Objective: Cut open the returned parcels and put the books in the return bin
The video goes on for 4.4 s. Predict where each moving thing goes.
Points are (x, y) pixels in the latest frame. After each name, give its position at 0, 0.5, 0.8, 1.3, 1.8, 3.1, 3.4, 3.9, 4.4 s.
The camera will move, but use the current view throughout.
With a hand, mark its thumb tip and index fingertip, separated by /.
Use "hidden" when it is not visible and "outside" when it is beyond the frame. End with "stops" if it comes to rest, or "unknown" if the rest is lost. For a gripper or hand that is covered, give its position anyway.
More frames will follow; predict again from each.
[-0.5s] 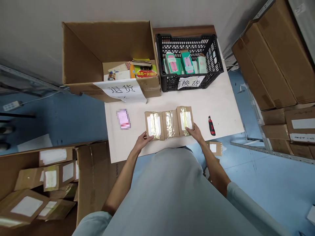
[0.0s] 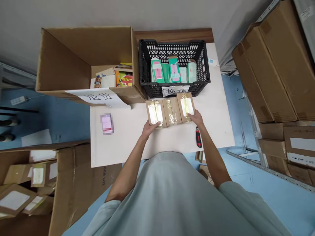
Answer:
taped cardboard parcel with two white labels: (156, 113) (154, 116) (152, 126) (145, 148) (140, 152) (144, 146) (145, 143) (148, 151) (151, 149)
left hand: (161, 122)/(155, 120) (157, 125)/(151, 128) (152, 136)/(151, 140) (133, 149)/(134, 146) (121, 156)/(128, 149) (138, 158)/(135, 153) (133, 154)/(132, 149) (135, 157)/(135, 153) (140, 162)/(139, 152)
right hand: (187, 114)/(191, 111) (185, 116)/(193, 111) (180, 120)/(184, 112) (154, 140)/(163, 132) (144, 163)/(155, 147) (159, 153)/(160, 145) (159, 147)/(161, 140) (163, 151)/(165, 147) (164, 155)/(165, 147)

